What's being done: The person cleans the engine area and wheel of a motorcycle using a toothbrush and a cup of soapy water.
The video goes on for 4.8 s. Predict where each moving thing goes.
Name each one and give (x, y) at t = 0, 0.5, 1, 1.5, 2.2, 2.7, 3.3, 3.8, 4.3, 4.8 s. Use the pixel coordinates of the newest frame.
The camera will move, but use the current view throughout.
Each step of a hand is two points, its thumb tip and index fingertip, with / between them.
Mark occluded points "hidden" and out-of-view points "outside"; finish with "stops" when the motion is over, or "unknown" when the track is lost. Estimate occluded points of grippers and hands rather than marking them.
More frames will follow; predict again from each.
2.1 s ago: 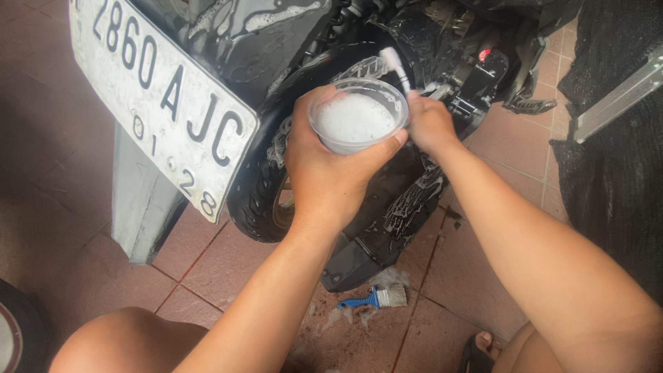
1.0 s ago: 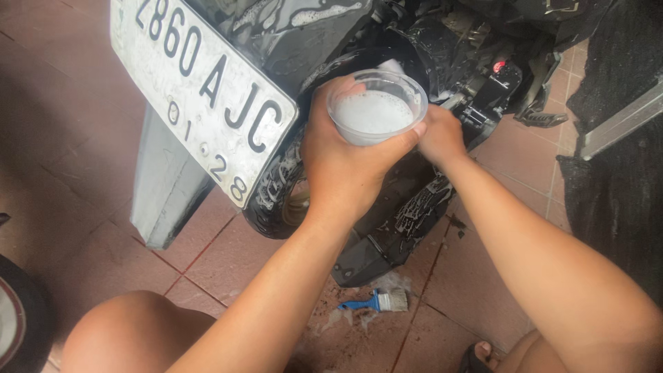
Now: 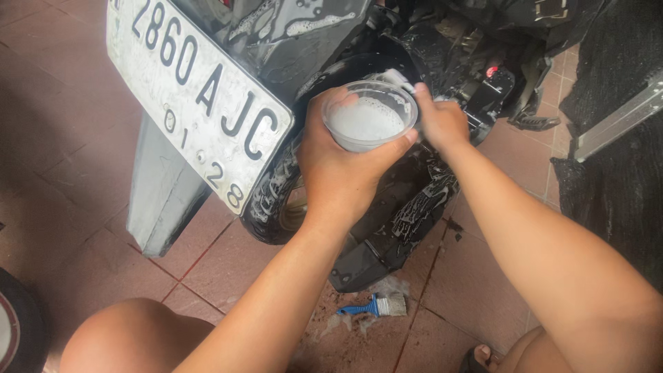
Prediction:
purple and white toothbrush: (415, 92) (416, 97) (415, 99) (412, 99) (417, 101) (412, 96) (402, 117) (414, 114) (420, 103) (416, 102)
left hand: (410, 137)/(345, 94) (406, 135)/(342, 91) (410, 137)/(348, 91) (407, 138)/(343, 94) (404, 140)/(341, 96) (405, 138)/(343, 94) (408, 146)/(351, 106) (408, 150)/(351, 107) (403, 135)/(340, 92) (400, 133)/(340, 94)
right hand: (409, 95)/(415, 119) (419, 95)/(416, 125) (416, 104)/(413, 129) (412, 95)/(408, 125) (411, 107)/(409, 123) (409, 100)/(411, 117) (405, 121)/(409, 104) (424, 113)/(429, 97) (418, 123)/(417, 118) (413, 113)/(404, 122)

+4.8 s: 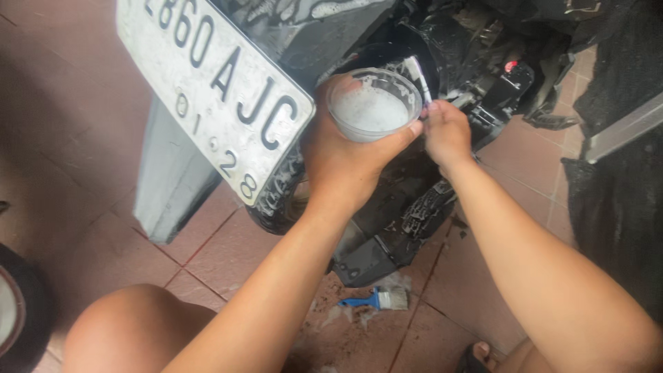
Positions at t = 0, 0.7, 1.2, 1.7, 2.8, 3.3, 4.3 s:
clear plastic cup of soapy water: (374, 105) (380, 107) (380, 108) (386, 107) (395, 107) (379, 115) (348, 137)
purple and white toothbrush: (427, 94) (397, 78) (398, 80) (399, 82) hidden (396, 94) (410, 89)
left hand: (417, 127)/(354, 83) (422, 135)/(367, 87) (423, 133)/(354, 83) (431, 130)/(360, 79) (439, 136)/(374, 82) (419, 135)/(359, 93) (383, 160)/(328, 110)
right hand: (423, 106)/(413, 115) (397, 109)/(398, 88) (383, 131)/(382, 103) (397, 108)/(402, 99) (398, 126)/(404, 101) (411, 104)/(402, 102) (420, 88)/(418, 101)

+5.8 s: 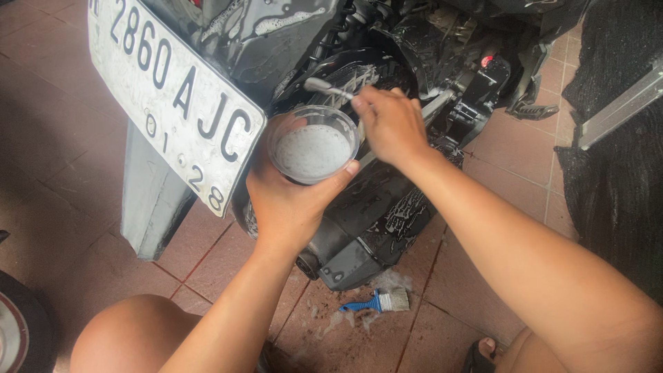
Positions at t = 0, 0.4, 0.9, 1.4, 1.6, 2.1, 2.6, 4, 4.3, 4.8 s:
clear plastic cup of soapy water: (313, 145) (315, 147) (324, 148) (324, 152) (314, 150) (320, 145) (325, 147) stops
purple and white toothbrush: (350, 96) (371, 115) (361, 115) (358, 116) (404, 86) (412, 83) (400, 99) (373, 90) (348, 107) (412, 83)
left hand: (352, 167)/(299, 125) (354, 168)/(304, 127) (363, 172)/(308, 127) (361, 172)/(308, 127) (352, 173)/(300, 132) (356, 167)/(304, 127) (361, 169)/(307, 128) (367, 175)/(314, 127) stops
right hand: (357, 100)/(366, 111) (330, 151)/(330, 137) (368, 116)/(368, 113) (373, 110)/(377, 112) (399, 90)/(403, 97) (405, 93)/(409, 99) (397, 107)/(399, 114) (378, 95)/(384, 101) (364, 98)/(371, 104) (410, 88)/(412, 100)

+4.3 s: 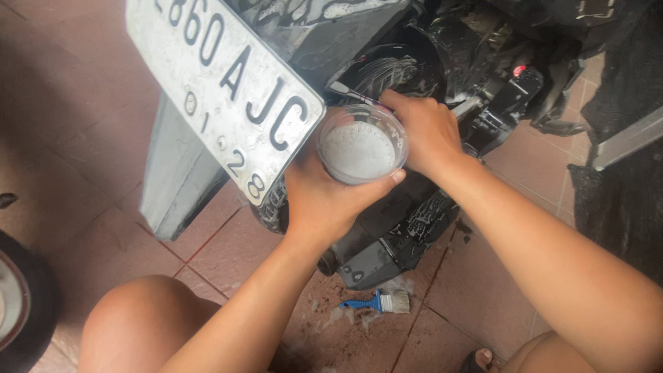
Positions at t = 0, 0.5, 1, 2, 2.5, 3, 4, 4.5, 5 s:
clear plastic cup of soapy water: (362, 144) (360, 142) (364, 144) (357, 140) (357, 142) (353, 138) (356, 127) (353, 135) (351, 135)
purple and white toothbrush: (374, 103) (439, 84) (415, 91) (432, 87) (403, 117) (407, 97) (427, 100) (420, 108) (424, 95)
left hand: (398, 176)/(346, 121) (397, 174)/(342, 122) (400, 173)/(345, 118) (393, 171)/(337, 123) (395, 168)/(345, 125) (392, 161)/(343, 120) (391, 154)/(337, 110) (389, 159)/(338, 119) (386, 159)/(336, 121)
right hand: (392, 95)/(397, 102) (437, 88)/(437, 101) (415, 101)/(418, 115) (421, 104)/(420, 114) (418, 114)/(429, 103) (419, 102)/(431, 89) (416, 111)/(413, 127) (416, 119)/(407, 128) (420, 103)/(413, 108)

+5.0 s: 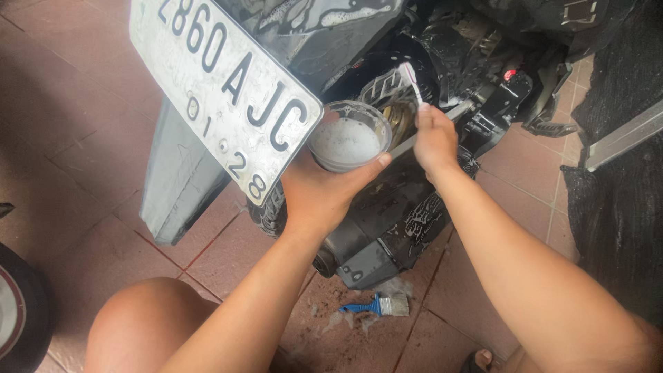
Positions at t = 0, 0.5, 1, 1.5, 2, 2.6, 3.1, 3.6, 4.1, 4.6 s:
clear plastic cup of soapy water: (349, 137) (345, 135) (357, 137) (364, 140) (355, 134) (358, 132) (356, 131) (357, 133) stops
purple and white toothbrush: (420, 99) (406, 113) (405, 115) (399, 114) (399, 113) (411, 117) (420, 137) (404, 143) hidden hidden
left hand: (383, 160)/(335, 123) (380, 157)/(329, 119) (394, 161)/(339, 116) (398, 166)/(350, 114) (392, 163)/(339, 111) (395, 161)/(339, 111) (392, 158)/(336, 109) (396, 160)/(340, 110) (398, 165)/(342, 111) (394, 166)/(343, 113)
right hand: (416, 107)/(410, 111) (412, 115)/(411, 126) (402, 131)/(409, 118) (395, 123)/(404, 112) (397, 114)/(410, 105) (402, 120)/(417, 116) (422, 137)/(427, 138) (406, 151)/(404, 142) (386, 142)/(381, 141) (370, 132)/(359, 132)

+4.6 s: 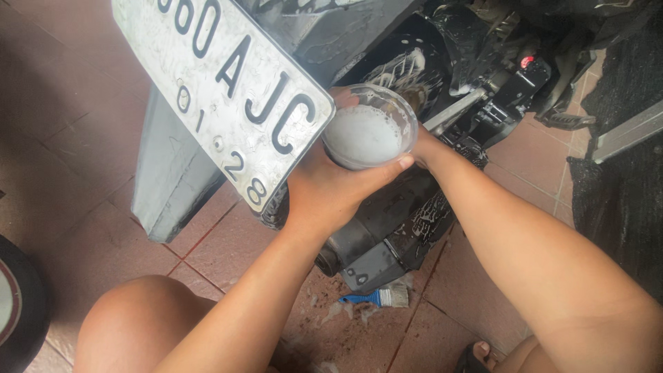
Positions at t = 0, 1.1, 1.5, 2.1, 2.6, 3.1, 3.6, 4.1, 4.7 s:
clear plastic cup of soapy water: (370, 127) (366, 128) (374, 126) (371, 127) (363, 125) (367, 123) (360, 125) (369, 135) (371, 141)
purple and white toothbrush: hidden (419, 91) (425, 85) (433, 76) (408, 105) (418, 91) (432, 73) (406, 130) (418, 134)
left hand: (406, 162)/(351, 100) (408, 164)/(345, 102) (412, 161)/(355, 99) (410, 163)/(351, 102) (402, 161)/(348, 103) (404, 159)/(347, 102) (395, 152)/(346, 125) (411, 164)/(351, 116) (411, 171)/(351, 119)
right hand: (374, 120)/(363, 120) (417, 110)/(412, 104) (410, 119)/(409, 112) (432, 79)/(426, 91) (419, 98)/(414, 111) (419, 100)/(416, 104) (453, 64)/(436, 77) (422, 129)/(402, 114) (451, 145)/(439, 127)

